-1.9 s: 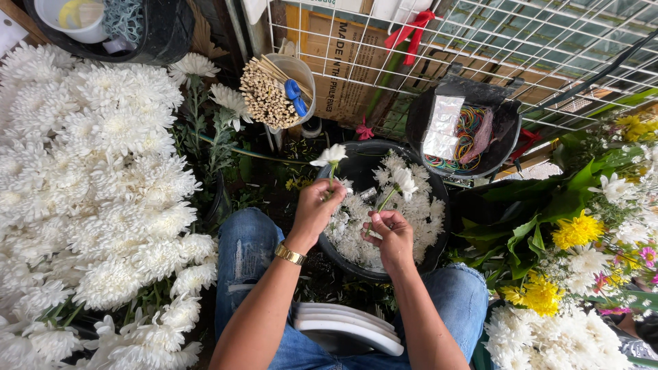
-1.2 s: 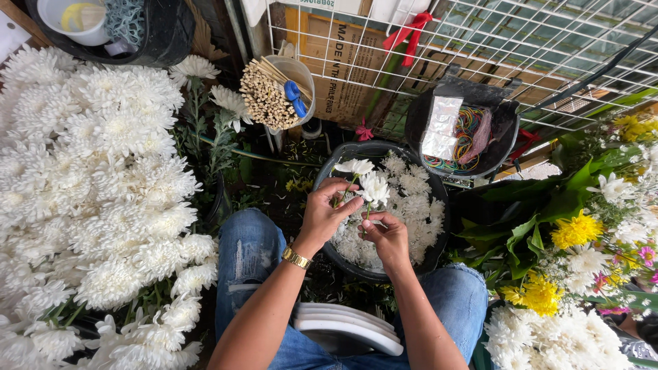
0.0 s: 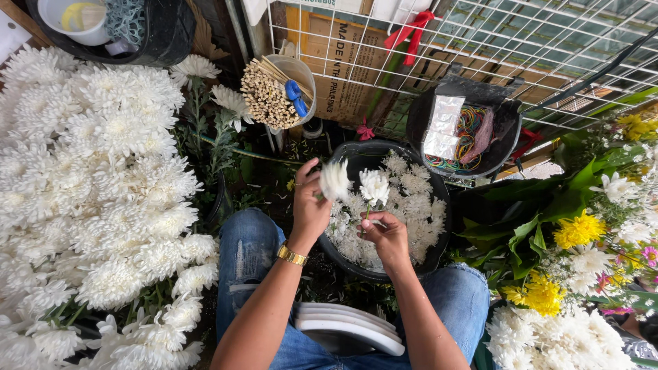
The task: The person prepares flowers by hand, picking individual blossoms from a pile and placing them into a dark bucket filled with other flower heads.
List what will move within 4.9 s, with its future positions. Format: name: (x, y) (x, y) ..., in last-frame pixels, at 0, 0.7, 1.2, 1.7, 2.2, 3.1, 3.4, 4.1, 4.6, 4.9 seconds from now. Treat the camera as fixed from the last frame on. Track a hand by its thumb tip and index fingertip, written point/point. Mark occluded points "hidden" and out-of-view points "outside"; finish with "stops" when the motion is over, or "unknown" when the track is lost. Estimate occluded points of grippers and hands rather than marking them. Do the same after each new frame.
small bunch of white chrysanthemums: (354, 187) (362, 200) (362, 189) (351, 185) (324, 191) (281, 161) (304, 165) (339, 178) (346, 171) (350, 176)
left hand: (337, 186)/(339, 180) (356, 212)/(361, 202) (358, 203)/(354, 192) (345, 197)/(323, 175) (317, 180)/(310, 172) (306, 170)/(312, 171) (325, 184)/(328, 183) (360, 203)/(362, 202) (357, 205)/(359, 214) (358, 209)/(360, 215)
right hand: (363, 221)/(364, 219) (358, 225)/(363, 221) (360, 225)/(355, 224) (370, 218)/(363, 221) (381, 252)/(377, 251) (322, 288)/(318, 279) (337, 252)/(330, 245) (346, 231)/(338, 223) (357, 227)/(347, 223) (351, 230)/(344, 225)

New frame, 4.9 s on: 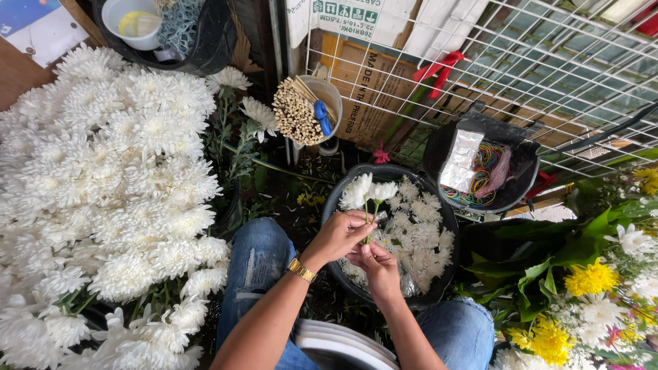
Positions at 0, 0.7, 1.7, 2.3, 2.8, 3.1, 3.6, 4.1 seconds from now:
small bunch of white chrysanthemums: (368, 195) (380, 221) (354, 185) (353, 212) (354, 158) (344, 163) (348, 168) (362, 173)
small piece of silver foil: (379, 215) (379, 215) (379, 215) (379, 215) (378, 213) (377, 211) (373, 207) (367, 200)
left hand: (373, 228)/(374, 234) (375, 241)/(369, 242) (346, 208)/(341, 207) (335, 227)/(327, 230) (343, 188)/(348, 200) (349, 180)/(343, 202) (355, 199)/(344, 208) (361, 218)/(349, 215)
right hand: (362, 249)/(356, 243) (368, 245)/(361, 246) (336, 297)/(327, 271) (333, 312)/(341, 304) (384, 219)/(383, 214) (381, 202)/(388, 206) (369, 219)/(372, 215) (376, 207)/(372, 210)

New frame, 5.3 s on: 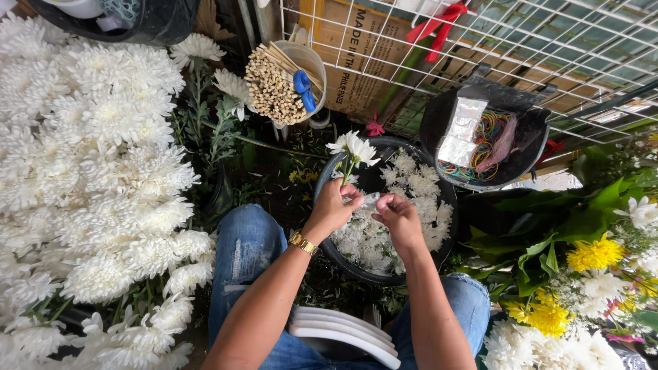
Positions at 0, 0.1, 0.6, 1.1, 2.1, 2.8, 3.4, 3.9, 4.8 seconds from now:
small bunch of white chrysanthemums: (353, 151) (352, 152) (363, 159) (366, 158) (359, 159) (361, 113) (402, 138) (398, 128) (347, 172)
small piece of silver foil: (370, 200) (367, 198) (366, 205) (369, 204) (368, 207) hidden hidden hidden (385, 158)
left hand: (356, 202)/(344, 203) (354, 200)/(344, 202) (356, 203)/(346, 204) (361, 207)/(350, 206) (359, 207)/(345, 207) (349, 151)/(358, 160) (370, 170)/(381, 160) (368, 166)/(378, 162) (363, 204)/(359, 200)
right hand: (378, 202)/(379, 206) (382, 198)/(382, 197) (368, 208)/(373, 204) (370, 207)/(374, 205) (374, 210)/(375, 202) (360, 175)/(365, 196) (369, 161)/(383, 184) (367, 187)/(379, 194) (370, 230)/(370, 220)

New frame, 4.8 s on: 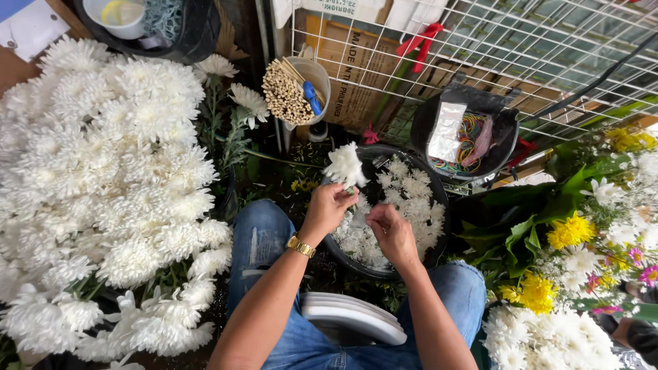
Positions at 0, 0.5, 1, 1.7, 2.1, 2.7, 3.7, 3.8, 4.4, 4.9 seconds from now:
small bunch of white chrysanthemums: (347, 169) (341, 166) (361, 204) (359, 172) (358, 170) (352, 167) (359, 191) (360, 189) (349, 187) (358, 194)
left hand: (362, 196)/(358, 193) (369, 192)/(368, 187) (364, 211)/(357, 218) (362, 201)/(360, 201) (361, 200)/(360, 200) (359, 200)/(354, 200) (360, 212)/(349, 213) (361, 212)/(350, 214) (361, 218)/(360, 210) (360, 220)/(363, 210)
right hand: (368, 222)/(368, 213) (376, 214)/(389, 208) (375, 219)/(387, 209) (473, 152)/(488, 139) (473, 152)/(482, 146) (390, 199)/(392, 192) (361, 217)/(363, 219) (362, 217)/(362, 216) (318, 116)/(319, 109) (305, 102)/(305, 100)

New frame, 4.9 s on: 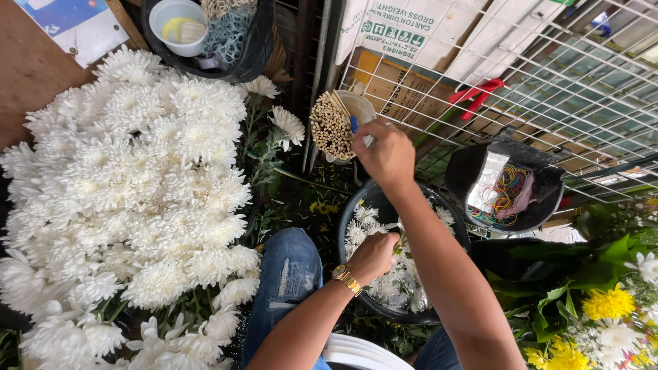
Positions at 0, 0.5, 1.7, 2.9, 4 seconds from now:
small bunch of white chrysanthemums: (391, 232) (385, 208) (402, 225) (380, 199) (401, 206)
thin wooden skewer: hidden (542, 215) (374, 273) hidden (385, 278)
left hand: (390, 259)/(394, 249) (374, 243)/(376, 234) (390, 250)/(392, 237) (390, 225)/(387, 224) (397, 241)/(400, 231)
right hand: (357, 138)/(357, 136) (636, 264)/(628, 268) (396, 246)/(395, 245) (398, 246)/(398, 245) (404, 242)/(405, 246)

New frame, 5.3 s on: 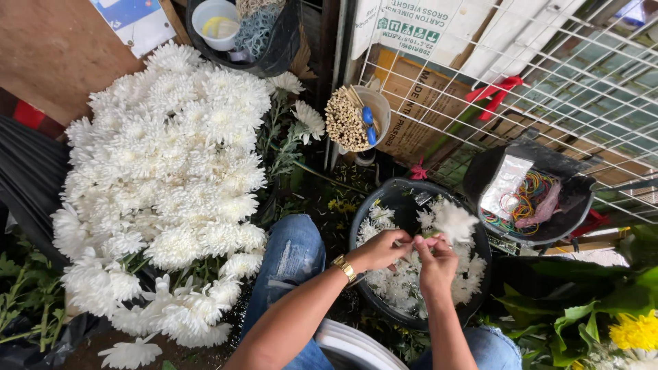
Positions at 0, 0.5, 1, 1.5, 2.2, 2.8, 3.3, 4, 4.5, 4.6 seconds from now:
small bunch of white chrysanthemums: (449, 223) (443, 235) (454, 228) (458, 245) (447, 226) (448, 229) (458, 233) (455, 244) (456, 231) (450, 230)
thin wooden skewer: hidden (375, 269) (377, 265) hidden hidden (385, 279) (387, 275) (389, 271) hidden hidden
left hand: (412, 250)/(415, 247) (407, 251)/(405, 262) (409, 248)/(410, 250) (416, 249)/(415, 244) (415, 240)/(413, 255) (416, 258)/(415, 270) (416, 254)/(417, 248) (415, 254)/(420, 257) stops
right hand: (415, 236)/(417, 241) (400, 254)/(405, 253) (412, 246)/(414, 243) (413, 242)/(423, 248) (416, 249)/(427, 246) (415, 258)/(416, 256) (422, 241)/(427, 250) (417, 248)/(424, 244) (416, 242)/(424, 249) (419, 242)/(426, 248)

